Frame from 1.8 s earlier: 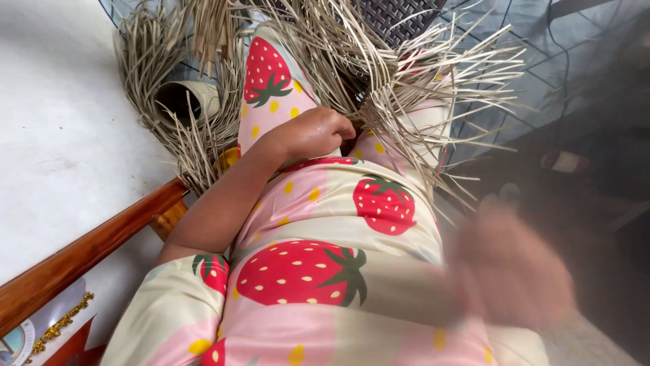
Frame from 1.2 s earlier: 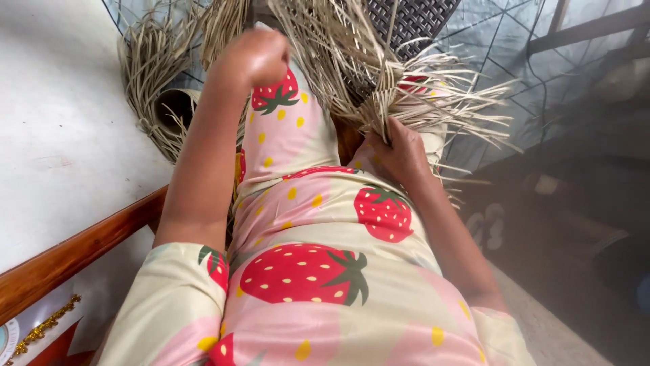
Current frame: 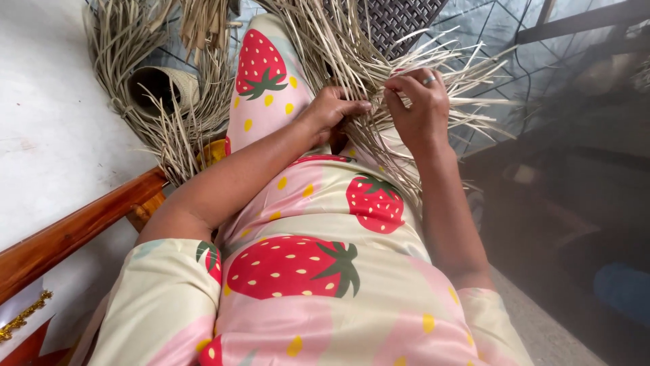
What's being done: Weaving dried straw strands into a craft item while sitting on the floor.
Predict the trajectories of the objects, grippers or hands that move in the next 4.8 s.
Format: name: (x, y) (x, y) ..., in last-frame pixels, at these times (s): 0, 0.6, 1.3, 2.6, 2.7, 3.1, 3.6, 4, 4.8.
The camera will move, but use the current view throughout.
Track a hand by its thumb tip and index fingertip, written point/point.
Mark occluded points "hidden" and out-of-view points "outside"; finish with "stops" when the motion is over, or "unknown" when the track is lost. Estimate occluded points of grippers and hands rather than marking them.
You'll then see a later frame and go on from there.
partly woven straw piece with loose strands: (374, 89) (367, 86) (367, 81) (367, 80) (369, 80) (371, 73) (373, 74) (374, 76) (384, 88)
left hand: (368, 107)/(366, 101) (369, 102)/(370, 95) (355, 93)/(353, 54) (238, 12)/(237, 8) unknown
right hand: (386, 92)/(385, 85) (377, 98)/(376, 88) (322, 158)/(310, 148) (375, 90)/(377, 88) (376, 90)/(377, 89) (375, 90)/(377, 88) (375, 93)/(376, 91) (376, 93)/(377, 92) (404, 89)/(408, 79)

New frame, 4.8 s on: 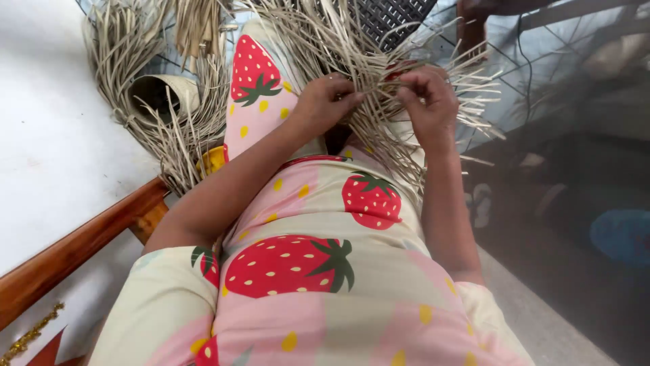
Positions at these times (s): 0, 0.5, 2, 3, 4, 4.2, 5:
partly woven straw piece with loose strands: (378, 89) (376, 96) (373, 98) stops
left hand: (363, 97)/(350, 103) (370, 110)/(362, 114) (365, 118)/(361, 120) (354, 109)/(352, 110) (354, 111)/(350, 114) (353, 114)/(351, 116) (356, 116)/(357, 116)
right hand: (398, 89)/(402, 79) (378, 106)/(378, 114) (393, 102)/(375, 91) (388, 102)/(371, 70) (381, 107)/(375, 74) (382, 107)/(374, 79) (380, 101)/(375, 94)

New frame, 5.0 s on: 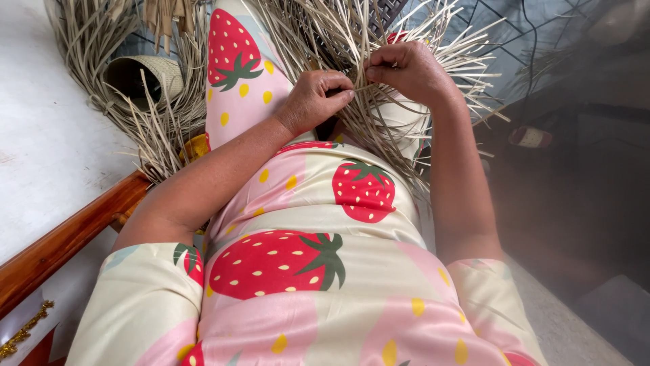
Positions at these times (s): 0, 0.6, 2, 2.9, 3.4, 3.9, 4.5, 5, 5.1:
right hand: (374, 80)/(368, 72) (373, 80)/(368, 74) (409, 80)/(415, 76) (369, 72)/(366, 68) (368, 102)/(374, 104) (384, 103)/(391, 100) (369, 67)/(369, 68) (369, 102)/(372, 102) (364, 120)/(366, 116)

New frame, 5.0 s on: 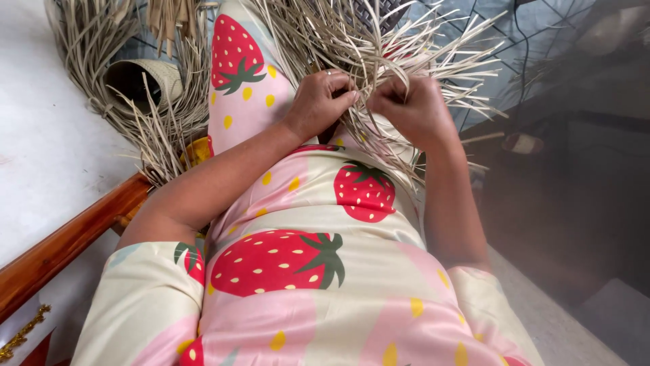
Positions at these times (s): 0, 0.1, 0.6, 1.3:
left hand: (354, 95)/(353, 97) (354, 94)/(352, 99) (350, 96)/(353, 91) (349, 109)/(343, 108)
right hand: (369, 106)/(372, 106) (364, 124)/(366, 120) (370, 119)/(370, 112) (530, 331)/(462, 318)

